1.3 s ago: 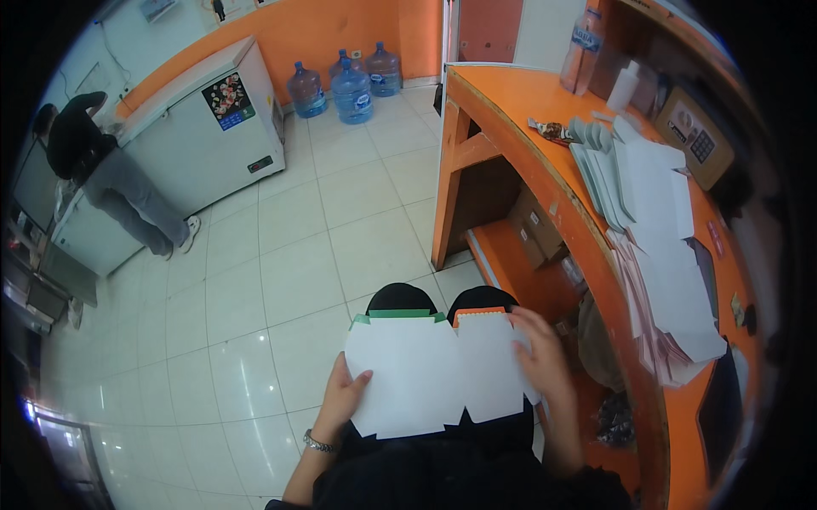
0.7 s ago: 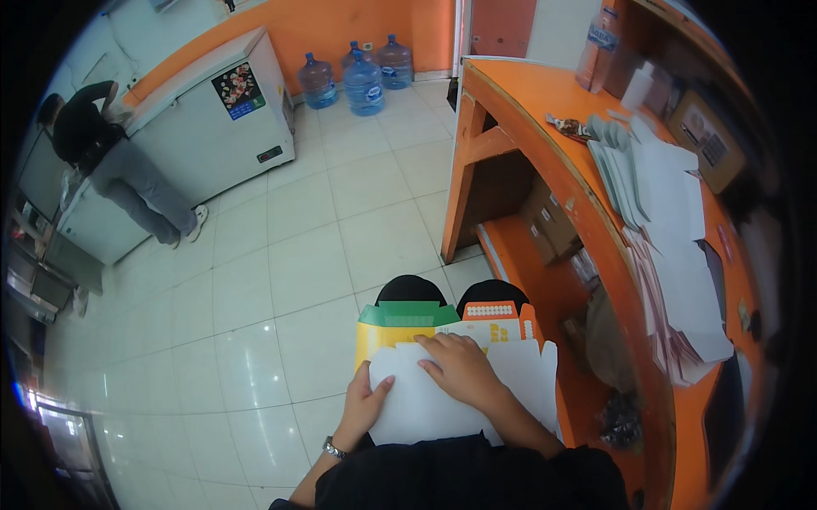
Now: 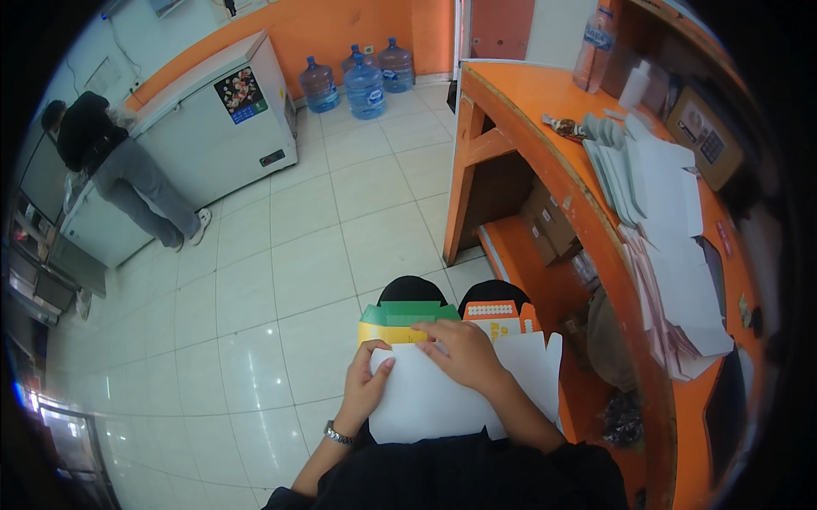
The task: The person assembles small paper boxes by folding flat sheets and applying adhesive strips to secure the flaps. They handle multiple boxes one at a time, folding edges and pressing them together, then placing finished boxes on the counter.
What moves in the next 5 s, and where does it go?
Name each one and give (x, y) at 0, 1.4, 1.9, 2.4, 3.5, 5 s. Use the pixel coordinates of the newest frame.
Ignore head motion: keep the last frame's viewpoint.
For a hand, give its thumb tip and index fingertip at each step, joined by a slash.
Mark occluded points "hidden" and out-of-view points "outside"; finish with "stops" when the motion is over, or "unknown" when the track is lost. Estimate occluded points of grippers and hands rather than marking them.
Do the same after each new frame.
flat box blank, white with printed reverse: (462, 390) (462, 391) (463, 391) (470, 392) (426, 408) (412, 402)
left hand: (391, 359)/(388, 348) (384, 402)/(381, 390) (399, 384)/(405, 388) (407, 407)/(419, 388) (378, 412)/(374, 407) (404, 348)/(418, 358)
right hand: (417, 347)/(416, 328) (423, 376)/(423, 372) (427, 395)/(419, 392) (467, 375)/(469, 356) (401, 393)/(398, 393) (449, 375)/(450, 337)

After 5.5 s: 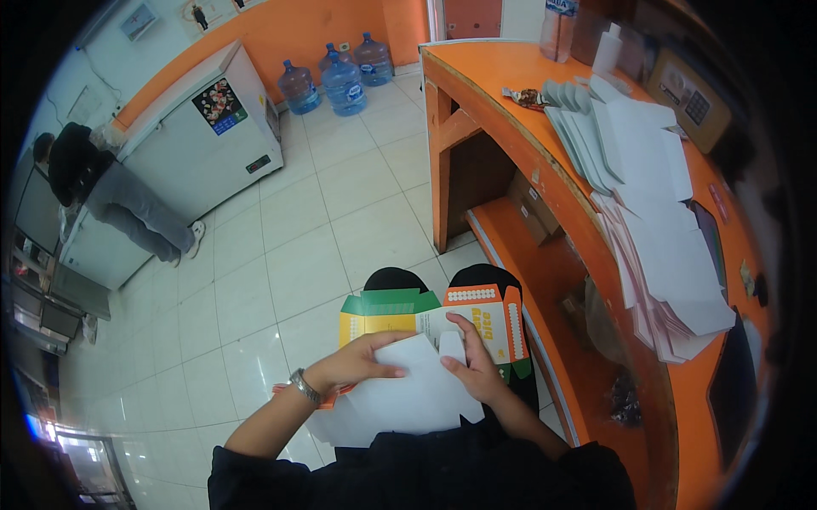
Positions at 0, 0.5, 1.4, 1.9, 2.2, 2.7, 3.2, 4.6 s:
flat box blank, white with printed reverse: (398, 395) (397, 396) (395, 404) (394, 407) (395, 408) (396, 410) (397, 415) (442, 358)
left hand: (408, 366)/(419, 347) (404, 350)/(403, 354) (398, 362)/(412, 371) (418, 383)/(411, 378) (407, 386)/(408, 385) (409, 391)/(410, 390) (413, 399)/(416, 384) (359, 327)/(375, 322)
right hand: (441, 358)/(445, 319) (440, 363)/(437, 346) (440, 374)/(430, 369) (449, 367)/(437, 340) (449, 379)/(439, 341) (446, 383)/(432, 377) (440, 384)/(439, 383) (466, 332)/(442, 295)

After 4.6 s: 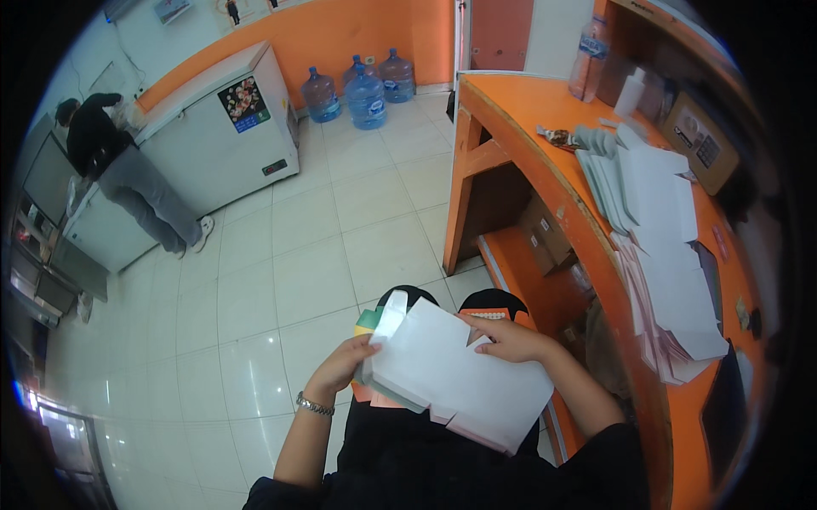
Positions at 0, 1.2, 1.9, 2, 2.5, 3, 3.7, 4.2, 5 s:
flat box blank, white with printed reverse: (453, 376) (460, 407) (446, 415) (447, 416) (443, 421) (412, 418) (413, 420) (400, 421) (398, 432)
left hand: (376, 340)/(390, 337) (396, 379)/(391, 385) (375, 397)/(377, 396) (378, 402)/(378, 396) (363, 422)/(366, 409) (345, 410)/(345, 406) (400, 408)/(410, 397) (406, 372)/(408, 385) (405, 417)/(415, 406)
right hand: (478, 353)/(457, 315) (442, 368)/(438, 341) (413, 415)/(413, 411) (417, 417)/(416, 412) (418, 406)/(420, 402) (418, 387)/(412, 374) (453, 379)/(445, 360) (436, 384)/(420, 374) (464, 394)/(444, 378)

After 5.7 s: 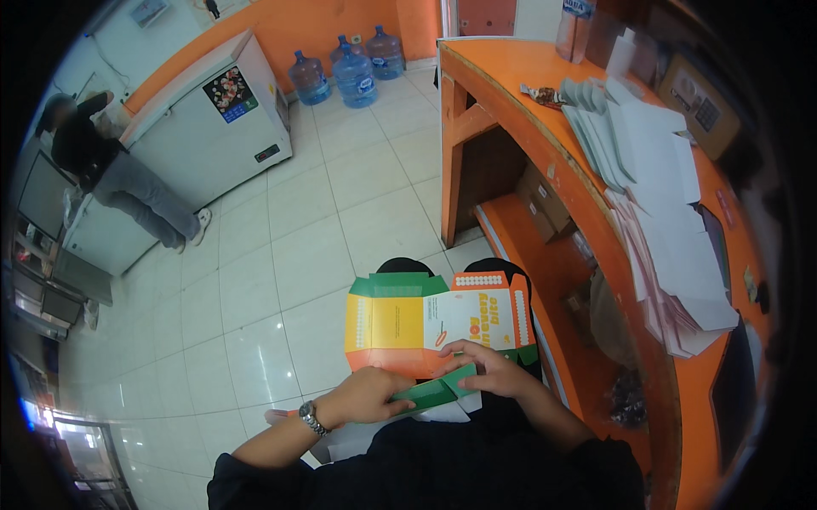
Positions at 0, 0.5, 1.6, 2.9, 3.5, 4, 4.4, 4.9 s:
flat box blank, white with printed reverse: (398, 411) (405, 336) (409, 313) (394, 324) (397, 316) (397, 309) (410, 328) (410, 336)
left hand: (409, 409)/(408, 398) outside outside (393, 409)/(393, 395) (403, 354)/(404, 340) (413, 356)/(409, 339) (393, 405)/(404, 385) (378, 360)/(394, 358)
right hand: (453, 381)/(439, 373) (495, 330)/(489, 317) (464, 350)/(458, 337) (436, 397)/(438, 387) (421, 371)/(417, 358) (398, 327)/(390, 319) (465, 356)/(436, 355) (448, 372)/(442, 364)

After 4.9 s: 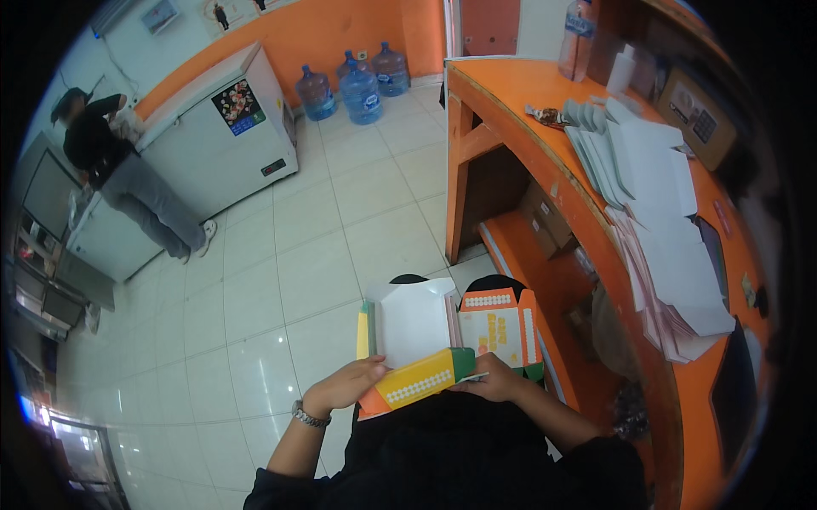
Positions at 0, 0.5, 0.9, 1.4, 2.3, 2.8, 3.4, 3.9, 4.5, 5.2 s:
flat box blank, white with printed reverse: (416, 351) (414, 344) (417, 329) (413, 327) (413, 354) (414, 354) (408, 318) (419, 313) (406, 287) (439, 328)
left hand: (386, 373)/(401, 372) (403, 383)/(385, 349) (409, 363)/(423, 336) (411, 362)/(408, 360) (371, 410)/(380, 398) (358, 433)/(363, 353) (398, 355)/(413, 327) (406, 334)/(418, 315) (354, 292)/(373, 291) (377, 331)/(392, 314)
right hand: (453, 386)/(448, 378) (444, 352)/(449, 336) (450, 331)/(459, 308) (440, 361)/(440, 355) (465, 364)/(449, 352) (449, 377)/(443, 365) (434, 334)/(435, 323) (439, 342)/(438, 332) (468, 315)/(469, 281) (437, 334)/(407, 337)

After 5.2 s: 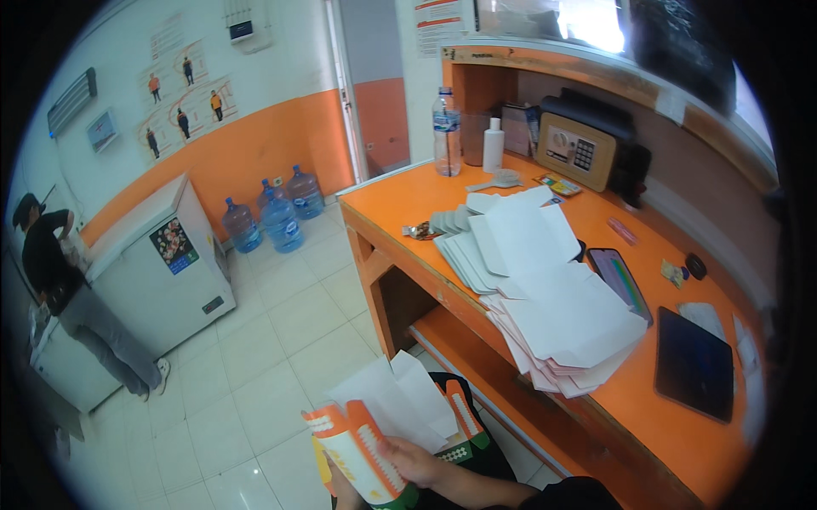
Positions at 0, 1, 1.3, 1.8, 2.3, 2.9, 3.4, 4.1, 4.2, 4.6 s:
flat box blank, white with printed reverse: (377, 433) (337, 381) (502, 239) (537, 274) stops
yellow, green and orange box blank: (453, 427) (453, 427) (453, 427) (453, 427) (385, 450) (414, 439) (417, 439) (418, 439) (418, 439) (426, 435)
left hand: (327, 447)/(338, 430) (244, 379)/(248, 359) (416, 223)/(398, 209) (393, 340)/(384, 307) (323, 465)/(313, 456) (337, 465)/(312, 449) (341, 466)/(314, 454) (345, 469)/(316, 456) stops
right hand: (371, 439)/(350, 447) outside/(499, 509) (519, 499)/(513, 500) (473, 448)/(471, 444) (466, 432)/(473, 412) (479, 427)/(481, 409) (479, 421)/(481, 407) (474, 420)/(475, 403) (478, 420)/(477, 404) (475, 415)/(475, 395)

